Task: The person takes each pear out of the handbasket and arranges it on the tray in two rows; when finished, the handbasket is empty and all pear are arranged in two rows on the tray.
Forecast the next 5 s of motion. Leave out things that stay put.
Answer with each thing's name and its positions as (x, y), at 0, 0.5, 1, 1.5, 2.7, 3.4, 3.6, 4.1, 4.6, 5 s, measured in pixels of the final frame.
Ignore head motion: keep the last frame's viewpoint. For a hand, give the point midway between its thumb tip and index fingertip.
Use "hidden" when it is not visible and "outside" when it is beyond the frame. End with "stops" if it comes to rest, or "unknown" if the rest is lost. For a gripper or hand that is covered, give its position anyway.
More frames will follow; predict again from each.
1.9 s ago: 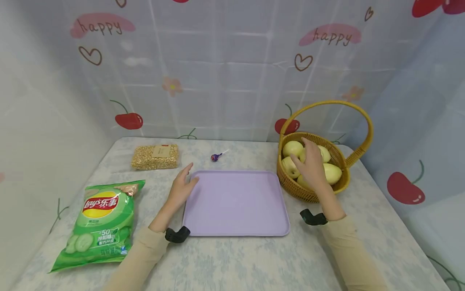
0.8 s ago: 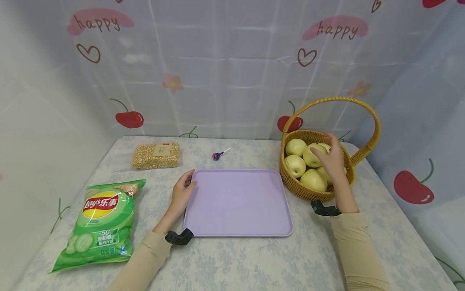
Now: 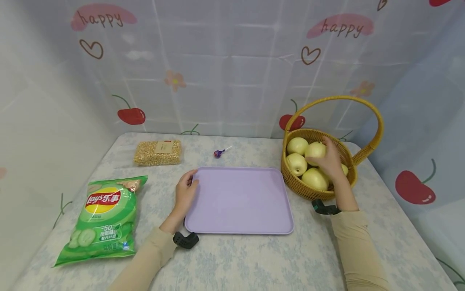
pale yellow pear: (315, 153) (321, 150) (319, 145) (296, 148) (218, 173) (215, 178) (216, 180) (210, 178) stops
right hand: (318, 146) (324, 142) (323, 136) (298, 139) (217, 165) (213, 167) (216, 167) (211, 164) (213, 162) (229, 153)

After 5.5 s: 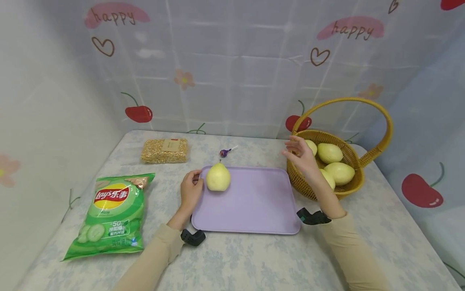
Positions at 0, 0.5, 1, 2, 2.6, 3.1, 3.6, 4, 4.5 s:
pale yellow pear: (303, 165) (303, 165) (303, 165) (302, 165) (302, 164) (303, 164) (307, 154) (301, 152) (275, 162)
right hand: (288, 144) (310, 142) (313, 145) (306, 152) (303, 157) (306, 155) (311, 146) (305, 144) (276, 155)

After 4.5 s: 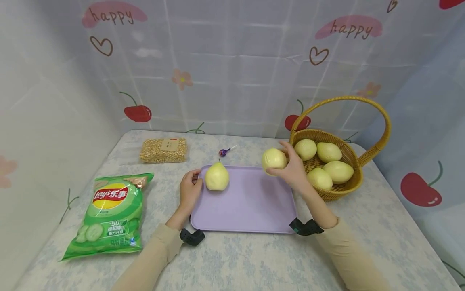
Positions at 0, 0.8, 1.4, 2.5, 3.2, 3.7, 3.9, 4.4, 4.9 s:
pale yellow pear: (274, 162) (249, 176) (247, 177) (246, 175) (242, 175) stops
right hand: (275, 155) (248, 170) (245, 172) (249, 168) (249, 168) (249, 168) (249, 168) (252, 164) (288, 150)

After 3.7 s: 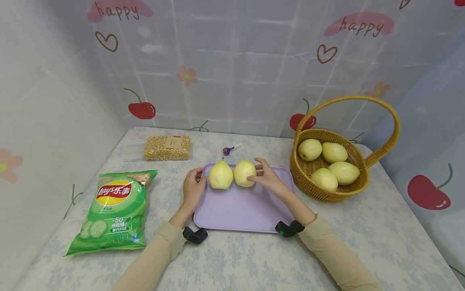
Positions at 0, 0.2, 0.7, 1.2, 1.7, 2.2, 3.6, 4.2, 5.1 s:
right hand: (253, 167) (253, 167) (256, 164) (294, 149) (331, 149) (334, 152) (325, 170) (322, 172) (324, 160)

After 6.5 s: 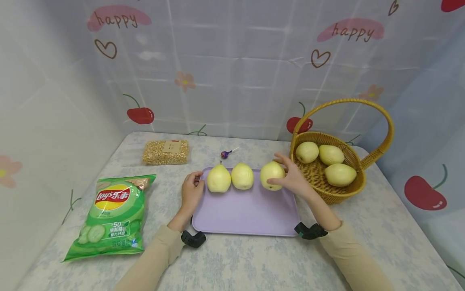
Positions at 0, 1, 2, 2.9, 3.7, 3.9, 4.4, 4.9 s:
right hand: (273, 166) (272, 171) (276, 166) (339, 153) (352, 156) (353, 156) (349, 158) (342, 161)

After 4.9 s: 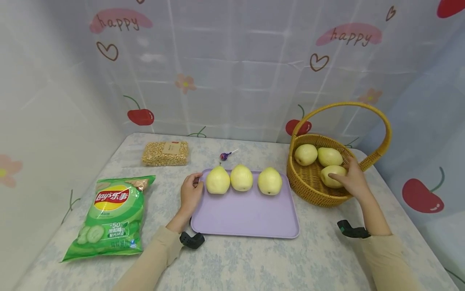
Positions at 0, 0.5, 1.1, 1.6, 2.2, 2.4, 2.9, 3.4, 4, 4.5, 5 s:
pale yellow pear: (333, 176) (333, 176) (331, 176) (326, 168) (293, 166) (276, 172) (233, 200) (220, 214) (215, 217) stops
right hand: (341, 163) (336, 165) (334, 165) (330, 157) (296, 157) (278, 164) (233, 193) (218, 208) (215, 210) (215, 210) (221, 200)

